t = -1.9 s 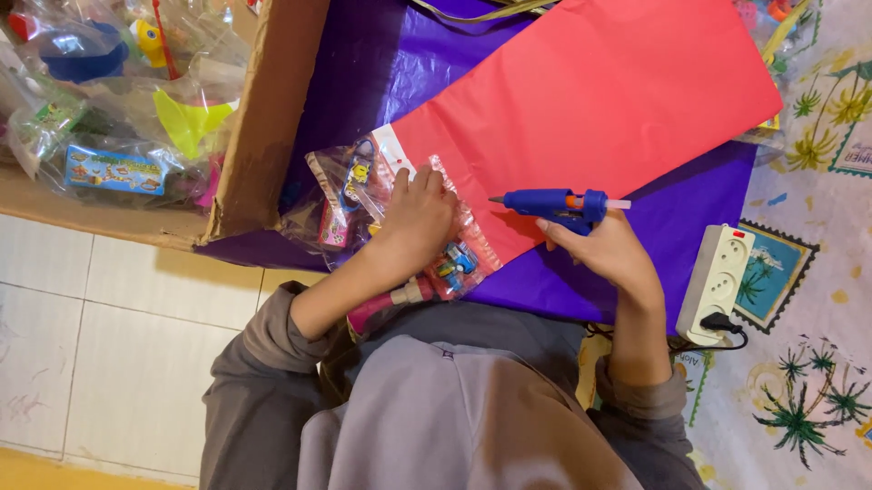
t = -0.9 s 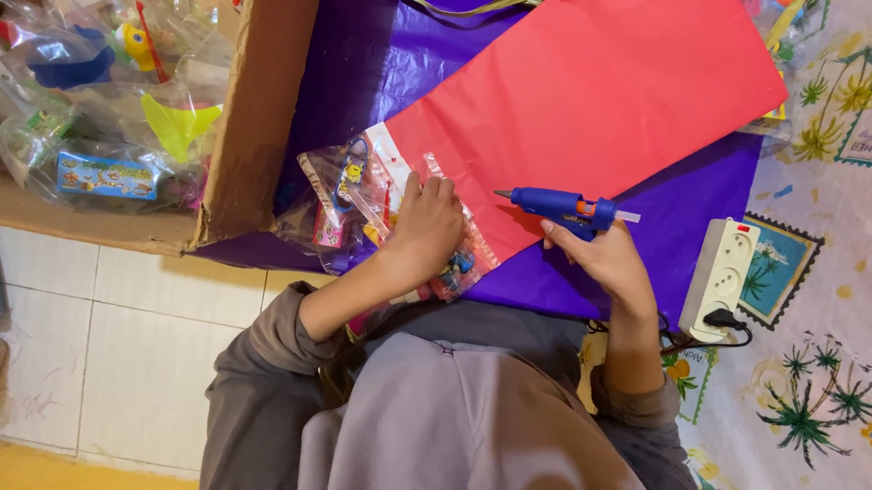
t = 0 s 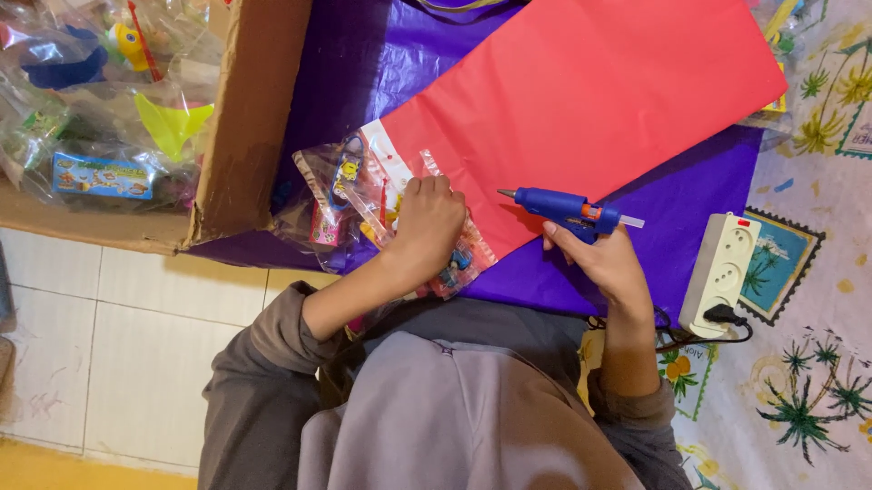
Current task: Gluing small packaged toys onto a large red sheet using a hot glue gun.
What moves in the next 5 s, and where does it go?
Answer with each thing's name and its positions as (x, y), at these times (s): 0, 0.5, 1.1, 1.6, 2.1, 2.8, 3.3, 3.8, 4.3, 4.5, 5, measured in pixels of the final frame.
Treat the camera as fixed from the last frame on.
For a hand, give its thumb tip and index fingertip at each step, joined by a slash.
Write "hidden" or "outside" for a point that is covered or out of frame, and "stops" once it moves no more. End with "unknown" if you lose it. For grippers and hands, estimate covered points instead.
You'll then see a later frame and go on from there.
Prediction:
blue hot glue gun: (565, 211) (563, 213) (556, 217) (512, 226) (501, 223) (502, 224) (504, 227) (503, 231) (536, 225) (539, 225) (545, 230)
right hand: (537, 221)/(553, 249) (540, 226)/(545, 249) (531, 227)/(540, 250) (498, 243)/(511, 243) (488, 235)/(505, 237) (495, 237)/(511, 241) (496, 243)/(516, 246) (500, 250)/(517, 246) (524, 243)/(542, 247) (525, 242)/(541, 246) (526, 251)/(538, 236)

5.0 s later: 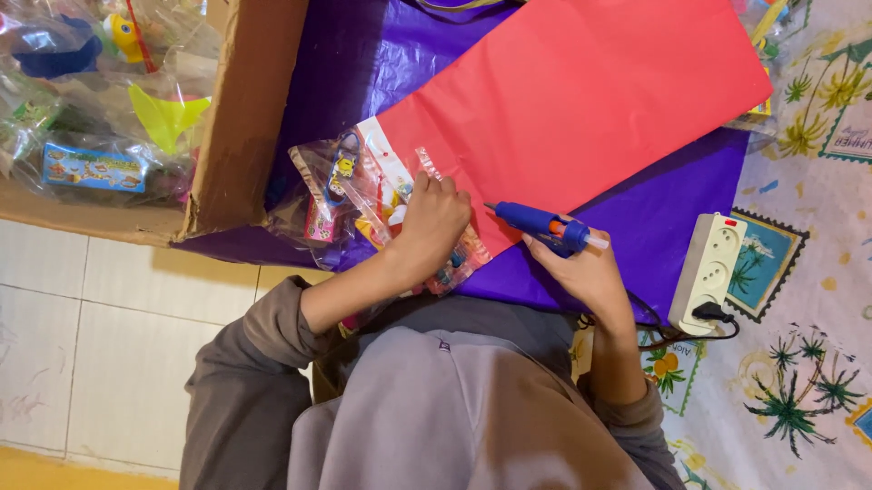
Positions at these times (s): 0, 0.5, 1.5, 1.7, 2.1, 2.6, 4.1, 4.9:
blue hot glue gun: (542, 225) (553, 224) (502, 228) (501, 228) (501, 227) (502, 230) (536, 230) (554, 241)
left hand: (453, 200)/(454, 202) (448, 202)/(451, 203) (444, 204)/(446, 194) (444, 203)/(445, 194) (445, 203)/(447, 193) (450, 201)/(447, 194) (451, 218)/(449, 209) (466, 222)/(459, 208)
right hand: (523, 245)/(536, 231) (532, 243)/(535, 241) (495, 245)/(514, 246) (494, 244)/(513, 245) (492, 243)/(515, 244) (496, 245)/(518, 246) (528, 251)/(533, 236) (553, 271)/(574, 238)

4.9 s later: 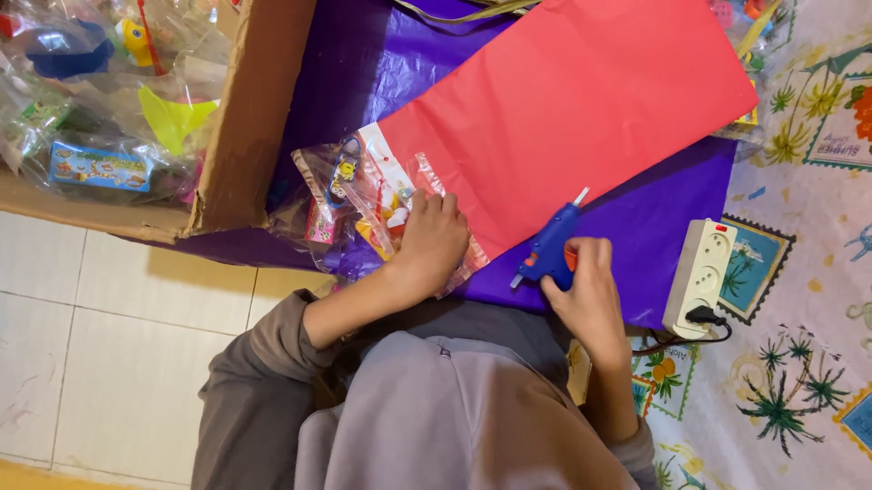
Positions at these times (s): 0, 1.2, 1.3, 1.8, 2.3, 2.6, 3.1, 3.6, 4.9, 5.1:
blue hot glue gun: (550, 249) (572, 261) stops
clear packet with blue toy car: (466, 259) (441, 259) (441, 260) (437, 270) (441, 265) stops
left hand: (464, 232)/(457, 217) (424, 197)/(420, 184) (429, 200)/(419, 185) (437, 206)/(430, 200) (456, 219)/(429, 202) (445, 212)/(427, 199) (443, 213)/(427, 201) (458, 214)/(448, 175) (438, 198)/(428, 189) (442, 201)/(433, 193)
right hand: (549, 279)/(570, 247) (463, 242)/(449, 216) (463, 242)/(448, 214) (453, 233)/(455, 233) (442, 237)/(450, 208) (441, 243)/(437, 224) (445, 240)/(438, 225) (435, 234)/(448, 200) (462, 233)/(450, 209) (463, 232)/(453, 211)

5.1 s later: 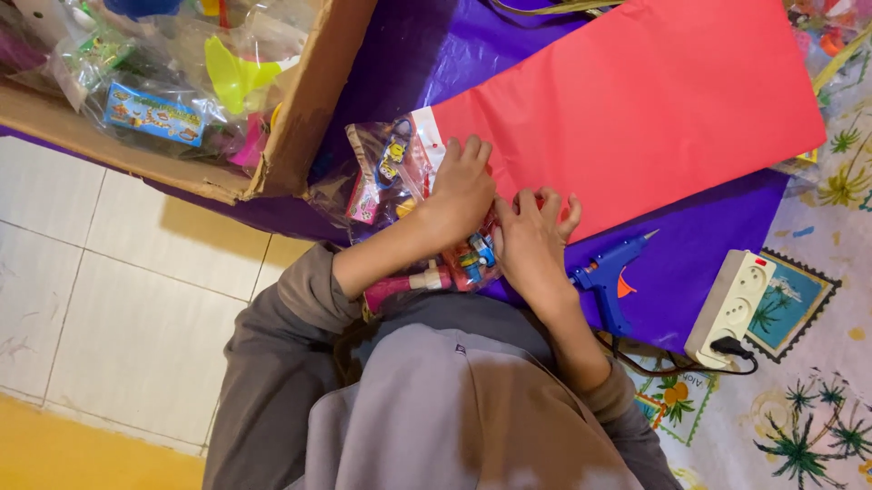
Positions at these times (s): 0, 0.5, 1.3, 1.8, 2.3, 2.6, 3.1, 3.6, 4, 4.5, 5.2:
cardboard box of packaged toys: (169, 57) (169, 57) (169, 57) (169, 57) (169, 57) (169, 57) (169, 57) outside outside outside outside
clear packet with blue toy car: (478, 250) (476, 247) (478, 244) (474, 240) (472, 243) (475, 243) (469, 241) (458, 227) stops
left hand: (486, 192)/(476, 183) (479, 184)/(475, 175) (490, 194)/(480, 178) (468, 172)/(457, 164) (467, 147)/(459, 143) (436, 148)/(437, 129) (277, 124)/(286, 98) (184, 75)/(198, 121) (180, 129)/(194, 155) (143, 155)/(189, 185) (162, 172)/(188, 194)
right hand: (505, 226)/(498, 204) (505, 219)/(494, 196) (504, 211)/(503, 206) (495, 215)/(484, 194) (495, 201)/(484, 173) (494, 202)/(482, 178) (484, 192)/(482, 176) (412, 80)/(377, 63) (276, 40)/(236, 24) (263, 92)/(267, 95) (249, 141)/(235, 144)

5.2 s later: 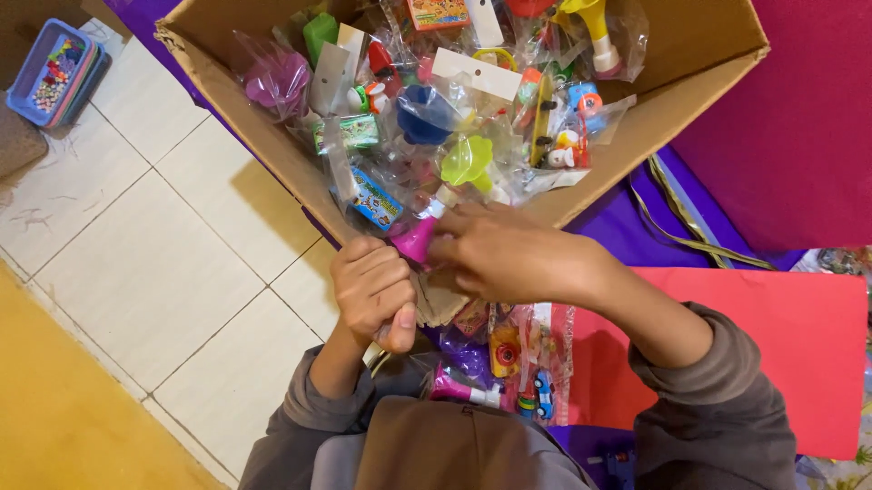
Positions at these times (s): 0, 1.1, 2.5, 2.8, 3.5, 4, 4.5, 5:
yellow rattle toy in clear bag: (493, 61) (493, 61) (493, 61) (493, 61) (493, 61) (493, 61) (493, 61) (483, 90)
right hand: (455, 276)/(433, 262) (450, 219)/(443, 215) (398, 135)/(369, 107) (408, 211)/(383, 162) (441, 237)/(398, 207) (388, 191)/(344, 131) (501, 57)/(486, 27) (466, 174)/(461, 128)

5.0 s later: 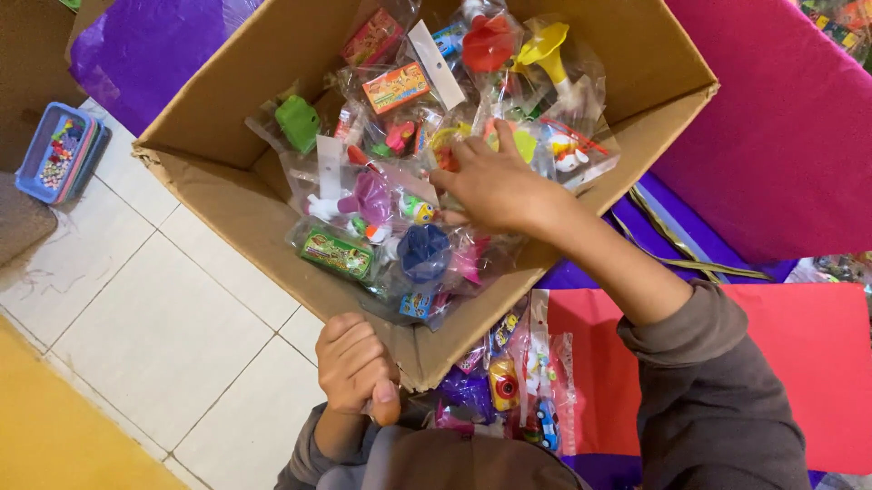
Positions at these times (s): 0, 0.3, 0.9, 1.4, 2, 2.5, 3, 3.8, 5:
cardboard box of packaged toys: (416, 170) (419, 167) (418, 167) (403, 181) (386, 214) (395, 263) stops
yellow rattle toy in clear bag: (450, 142) (457, 181) (463, 171) (451, 212) outside (600, 478) (599, 469) (593, 453) (630, 429)
left hand: (391, 374)/(387, 382) (395, 374)/(391, 376) (394, 372)/(387, 378) (392, 400)/(386, 396) (511, 486)/(482, 378) (567, 453)/(581, 410) (580, 448)/(578, 412) (568, 431)/(561, 385) (550, 421)/(551, 373)
right hand: (444, 222)/(435, 176) (445, 242)/(445, 213) (456, 210)/(467, 214) (488, 232)/(473, 204) (585, 476)/(573, 418) outside/(687, 419) outside/(653, 470) (651, 481)/(665, 440) (711, 479)/(723, 461)

